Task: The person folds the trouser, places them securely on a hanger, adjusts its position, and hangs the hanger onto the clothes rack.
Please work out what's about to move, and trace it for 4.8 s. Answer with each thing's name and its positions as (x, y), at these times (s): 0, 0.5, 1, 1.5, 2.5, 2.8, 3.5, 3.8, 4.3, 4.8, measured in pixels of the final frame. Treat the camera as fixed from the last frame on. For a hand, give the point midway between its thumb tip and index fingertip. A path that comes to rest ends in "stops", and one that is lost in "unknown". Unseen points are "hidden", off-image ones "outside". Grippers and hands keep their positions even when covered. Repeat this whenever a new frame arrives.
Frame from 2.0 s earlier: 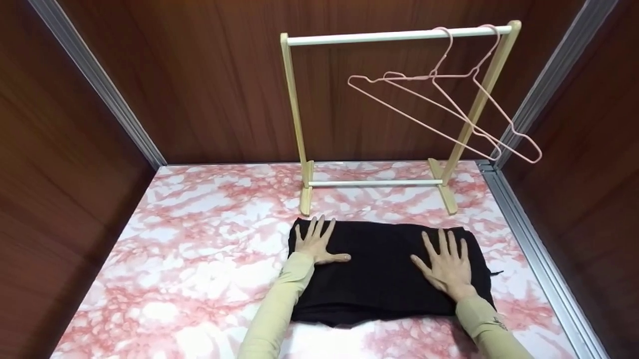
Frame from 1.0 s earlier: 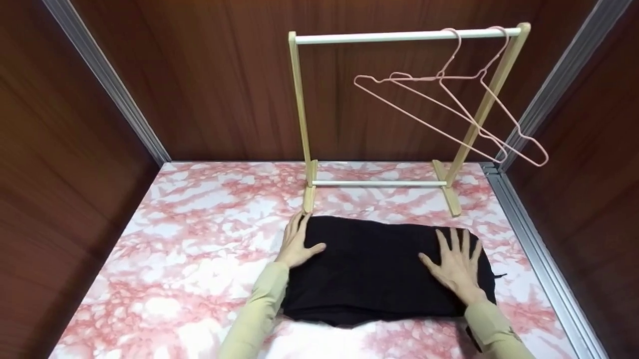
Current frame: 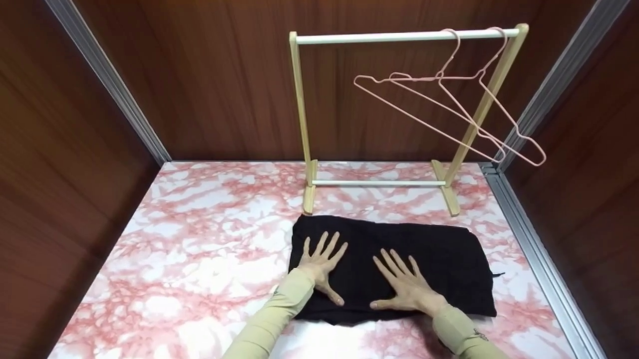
black folded trousers: (389, 270) (389, 270) (389, 270) (389, 270) (388, 271) (389, 271) (390, 270) (390, 268) (379, 261) (378, 263)
left hand: (349, 269) (350, 252) (347, 235) (304, 228) (304, 237) (304, 239) (311, 242) (315, 244) (303, 236) (300, 239)
right hand: (377, 277) (382, 252) (390, 248) (407, 246) (480, 253) (478, 259) (482, 254) (480, 248) (471, 240) (484, 223)

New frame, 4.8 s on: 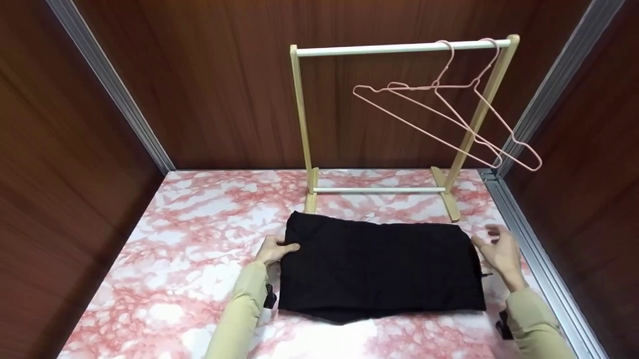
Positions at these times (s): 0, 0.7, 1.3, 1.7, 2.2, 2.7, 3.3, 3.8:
pink wire hanger: (432, 112) (432, 112) (432, 112) (430, 113) (430, 114) (424, 113) (425, 119) (408, 173)
right hand: (484, 228) (497, 178) (491, 154) (482, 151) (471, 145) (469, 143) (470, 156) (446, 210)

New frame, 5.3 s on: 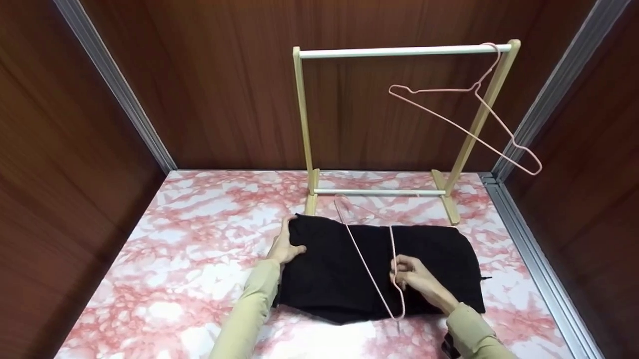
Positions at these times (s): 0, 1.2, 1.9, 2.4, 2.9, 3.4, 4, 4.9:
black folded trousers: (379, 269) (380, 271) (380, 271) (380, 271) (381, 271) (380, 270) (386, 269) (395, 270)
pink wire hanger: (380, 257) (374, 256) (360, 255) (349, 255) (347, 258) stops
left hand: (305, 230) (315, 242) (314, 242) (312, 240) (303, 233) (306, 238) (316, 237) (340, 236)
right hand: (398, 272) (385, 268) (372, 268) (358, 260) (361, 245) (358, 245) (359, 249) (365, 251)

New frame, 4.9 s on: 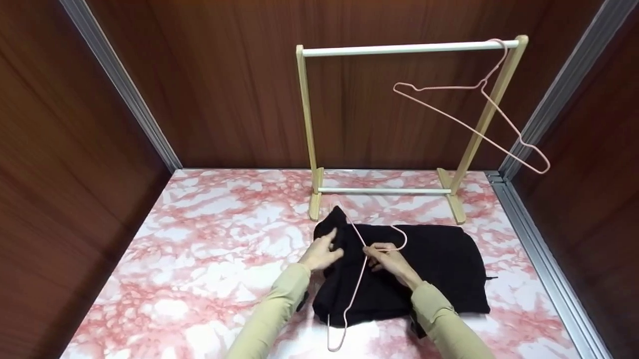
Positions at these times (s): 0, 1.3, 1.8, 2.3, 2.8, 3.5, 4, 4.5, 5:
left hand: (344, 235) (358, 254) (359, 257) (360, 270) (360, 274) (363, 279) (363, 263) (365, 255) (333, 232)

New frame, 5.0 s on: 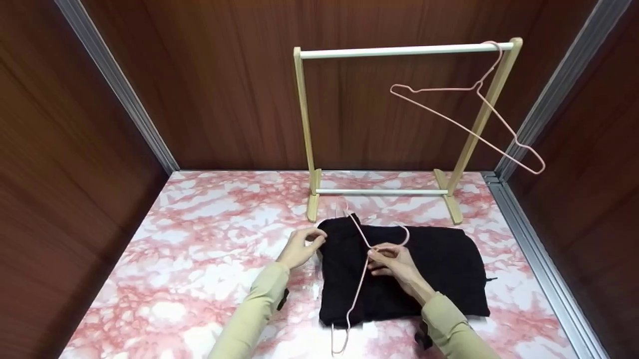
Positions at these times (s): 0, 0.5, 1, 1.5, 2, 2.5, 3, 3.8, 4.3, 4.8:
black folded trousers: (400, 272) (400, 272) (400, 272) (400, 272) (400, 272) (401, 272) (402, 270) (389, 261) (392, 261) (396, 265)
pink wire hanger: (351, 261) (322, 260) (318, 259) (317, 259) (317, 260) (317, 260) (320, 260) (319, 260) (320, 258) (325, 259)
left hand: (331, 233) (320, 240) (316, 241) (314, 237) (314, 238) (310, 237) (310, 237) (306, 238) (308, 237) (313, 239)
right hand: (372, 248) (352, 250) (366, 251) (361, 247) (358, 246) (356, 241) (351, 233) (372, 222) (398, 227) (407, 242)

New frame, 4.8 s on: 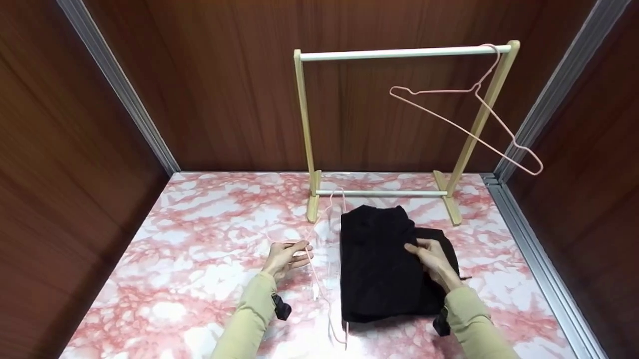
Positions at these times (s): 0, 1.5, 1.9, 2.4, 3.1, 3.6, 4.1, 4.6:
black folded trousers: (395, 265) (391, 269) (390, 267) (395, 260) (403, 270) (388, 269) (381, 271) (383, 266)
left hand: (312, 240) (311, 243) (309, 244) (315, 240) (325, 241) (310, 239) (303, 243) (303, 241)
right hand: (406, 242) (404, 242) (394, 240) (414, 228) (434, 247) (417, 258) (408, 244) (410, 236)

